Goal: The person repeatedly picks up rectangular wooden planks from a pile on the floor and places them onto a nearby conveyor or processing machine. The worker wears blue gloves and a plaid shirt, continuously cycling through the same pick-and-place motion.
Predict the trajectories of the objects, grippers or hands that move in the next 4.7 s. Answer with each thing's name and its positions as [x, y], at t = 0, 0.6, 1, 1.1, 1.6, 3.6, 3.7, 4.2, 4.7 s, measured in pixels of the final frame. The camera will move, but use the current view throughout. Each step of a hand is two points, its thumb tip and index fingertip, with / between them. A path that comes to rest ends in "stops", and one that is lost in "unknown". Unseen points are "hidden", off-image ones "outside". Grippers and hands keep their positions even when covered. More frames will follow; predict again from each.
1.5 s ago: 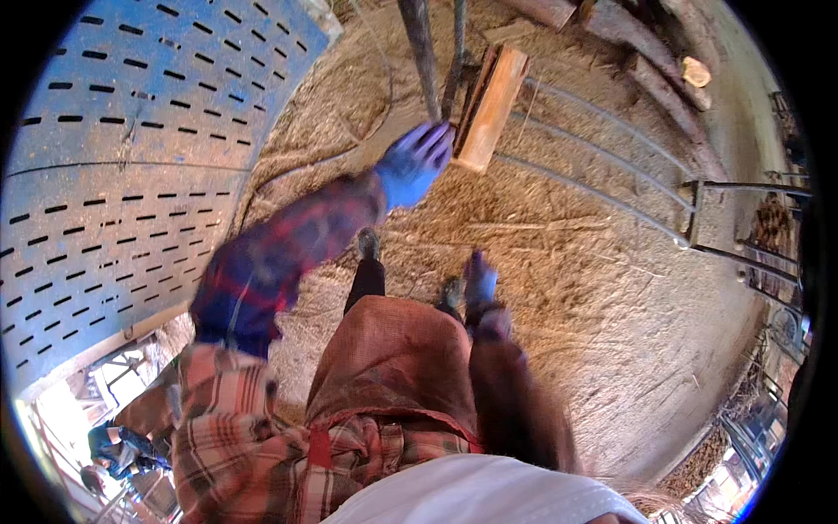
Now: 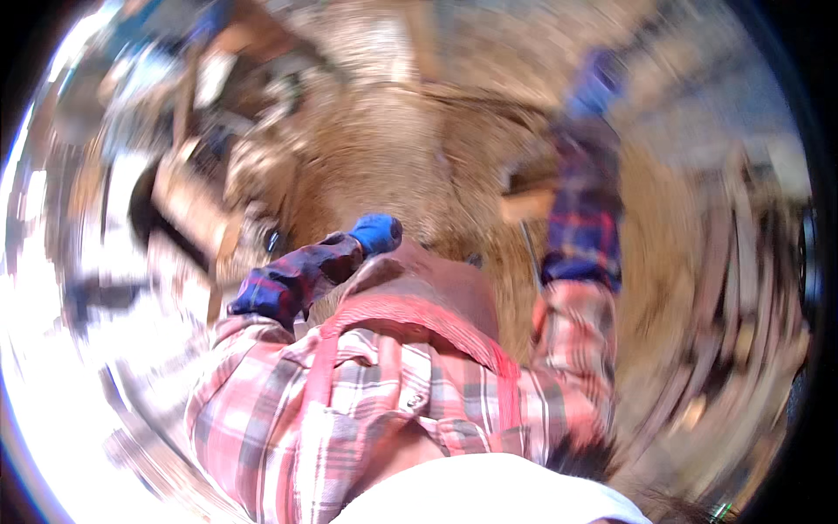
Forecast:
thick pale wooden plank: hidden [370, 107] [383, 155] [372, 150] [347, 194] hidden hidden [266, 425] [266, 425]
reddish bark-covered slab: hidden hidden hidden hidden hidden hidden [433, 54] [447, 67] [432, 137]
left hand: [398, 237]/[396, 237] [379, 168]/[374, 172] [403, 207]/[369, 202] [381, 210]/[360, 201] [402, 194]/[415, 178] [435, 286]/[432, 292] [430, 260]/[425, 269] [431, 266]/[434, 279] [467, 232]/[478, 238]
right hand: [588, 56]/[601, 47] [527, 224]/[520, 231] [467, 121]/[454, 119] [464, 118]/[449, 112] [459, 93]/[451, 84] [503, 298]/[498, 312] [510, 280]/[507, 294] [466, 77]/[476, 72] [449, 119]/[470, 103]

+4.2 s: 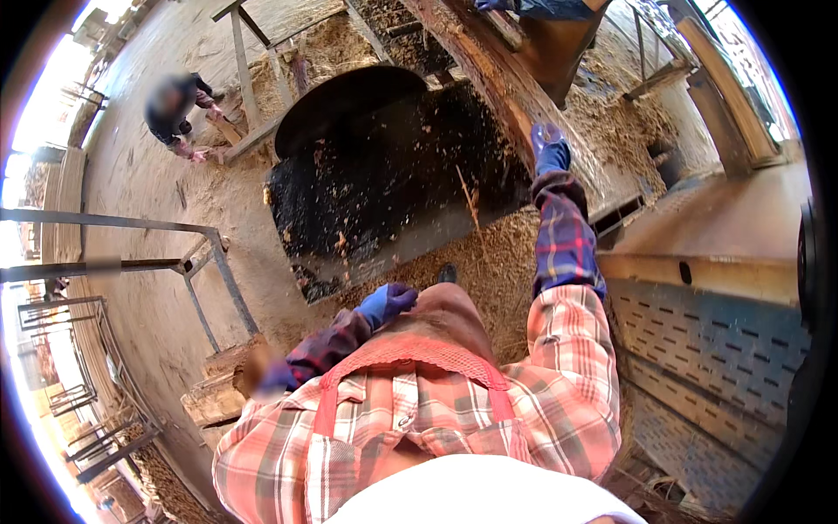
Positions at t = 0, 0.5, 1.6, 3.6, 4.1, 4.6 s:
reddish bark-covered slab: [524, 111] [476, 175] [520, 247] [611, 266] [555, 399] [555, 399]
left hand: [417, 294]/[415, 304] [463, 279]/[471, 288] [502, 241]/[499, 240] [500, 217]/[495, 218] [348, 262]/[349, 267] [344, 228]/[333, 216]
right hand: [536, 127]/[548, 126] [499, 161]/[527, 153] [522, 285]/[509, 279] [556, 286]/[552, 295] [399, 280]/[399, 291] [438, 261]/[435, 268]

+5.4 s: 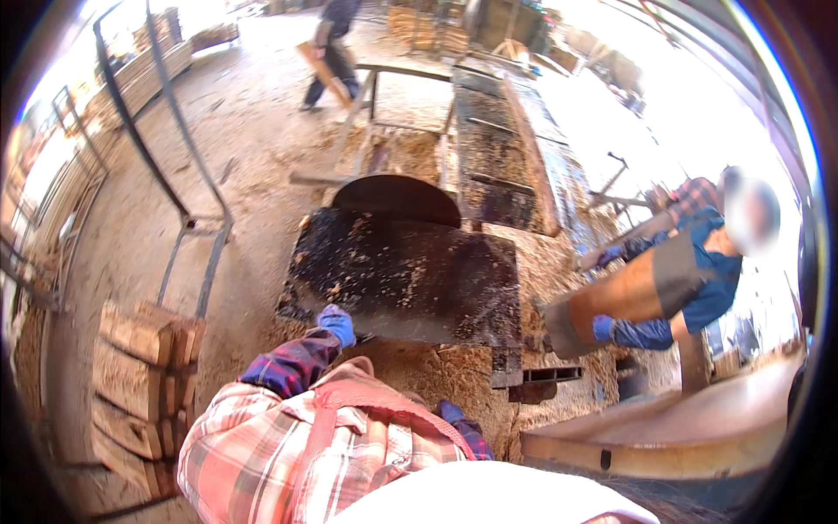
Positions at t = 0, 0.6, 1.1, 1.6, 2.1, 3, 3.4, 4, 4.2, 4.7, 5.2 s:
orange slab with bark edges: hidden hidden hidden hidden hidden [588, 314] [552, 323] [532, 333] [541, 329] [538, 337] [526, 323]
left hand: [379, 336]/[369, 324] [402, 328]/[393, 313] [398, 323]/[388, 320] [382, 318]/[374, 311] [394, 333]/[382, 326] [436, 338]/[427, 334] [521, 345]/[515, 354] [531, 370]/[512, 361] [527, 391]/[496, 357] [531, 395]/[494, 374] [523, 383]/[494, 366]
right hand: [461, 415]/[464, 415] [461, 388]/[455, 394] [458, 414]/[451, 416] [437, 414]/[437, 417] [441, 394]/[433, 401] [490, 349]/[488, 340] [588, 330]/[587, 322] [564, 348]/[562, 328] [570, 347]/[567, 330] [583, 339]/[568, 342] [565, 336]/[556, 334]

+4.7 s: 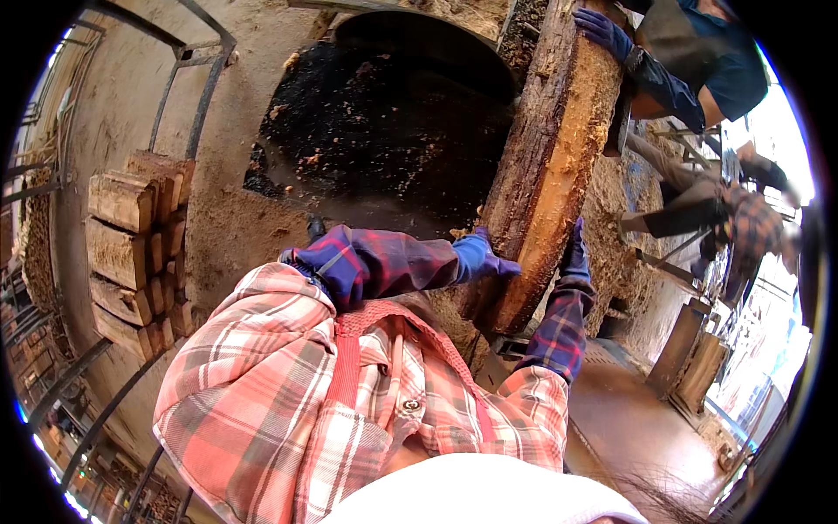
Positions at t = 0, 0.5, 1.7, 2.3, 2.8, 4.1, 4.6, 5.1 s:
orange slab with bark edges: [537, 210] [529, 191] [434, 185] [525, 354] [486, 400] hidden hidden hidden
wide sawdust-covered plank: hidden hidden hidden outside outside [443, 174] [492, 151] [400, 189]
left hand: [516, 270]/[482, 231] [511, 256]/[484, 223] [394, 231]/[406, 249] [508, 324]/[514, 294] [413, 212]/[415, 213] [369, 191]/[370, 184] [417, 155]/[424, 155] [359, 177]/[382, 179]
right hand: [579, 224]/[563, 217] [563, 213]/[553, 205] [477, 180]/[472, 181] [518, 373]/[508, 362] [422, 234]/[409, 224] [528, 199]/[513, 183] [509, 194]/[499, 186] [468, 203]/[457, 195]

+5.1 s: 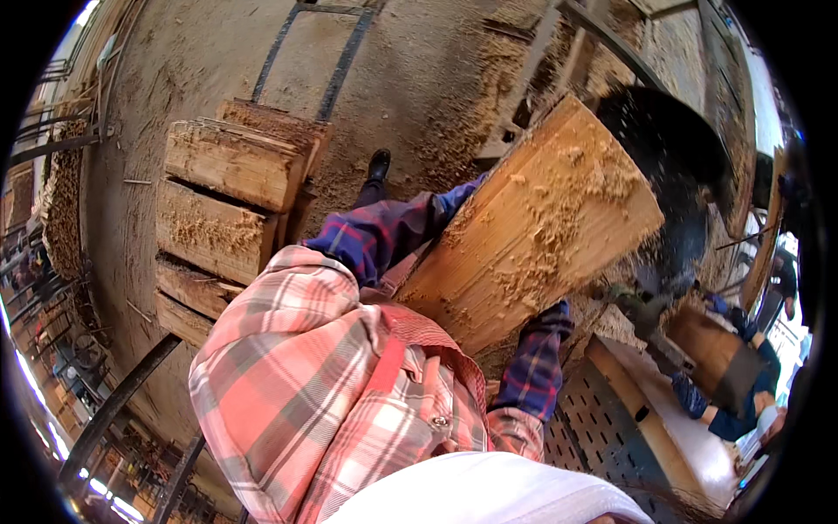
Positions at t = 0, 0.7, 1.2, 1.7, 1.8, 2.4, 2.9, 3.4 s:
wide sawdust-covered plank: [534, 223] [330, 94] [336, 11] stops
tan slab with bark strip: hidden hidden hidden [672, 262] [672, 262] [615, 241] [604, 206] [531, 170]
left hand: [483, 195]/[499, 200] [314, 139]/[320, 137] [425, 206]/[440, 221] [452, 204]/[447, 221] [460, 234]/[455, 250] [561, 267]/[552, 270] [552, 257]/[536, 254] [480, 175]/[483, 174]
right hand: [574, 242]/[559, 229] [396, 38]/[385, 48] [432, 266]/[453, 250] [595, 256]/[598, 259] [628, 254]/[632, 261] [652, 240]/[652, 260] [619, 207]/[628, 223] [557, 198]/[543, 204]

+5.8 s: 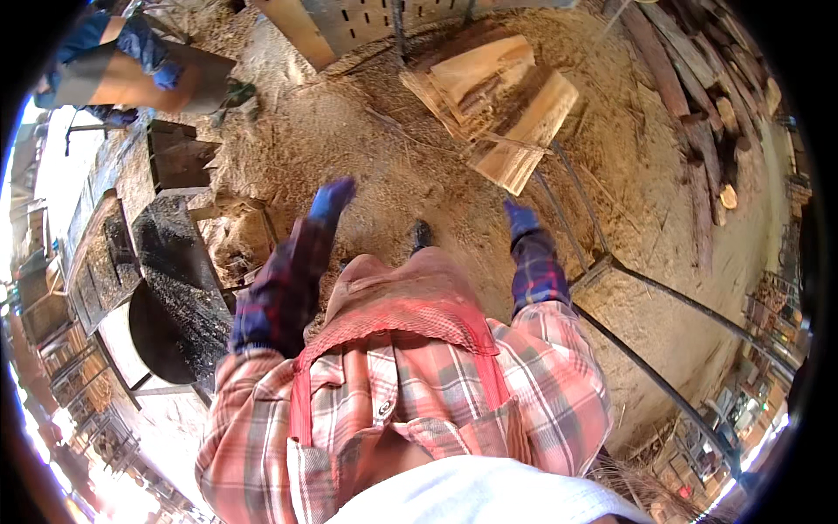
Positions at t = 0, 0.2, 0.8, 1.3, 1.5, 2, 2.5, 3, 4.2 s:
left hand: [359, 182]/[359, 178] [311, 280]/[312, 285] [353, 266]/[353, 267] [338, 270]/[338, 271] [331, 283]/[330, 280] [335, 292]/[332, 292] [339, 297]/[335, 293] [279, 382]/[287, 377] [298, 297]/[311, 295]
right hand: [502, 205]/[507, 203] [424, 236]/[422, 233] [420, 259]/[422, 256] [392, 245]/[393, 241] [375, 242]/[375, 240] [367, 234]/[367, 230] [359, 230]/[357, 225] [369, 243]/[370, 237] [283, 266]/[283, 269]

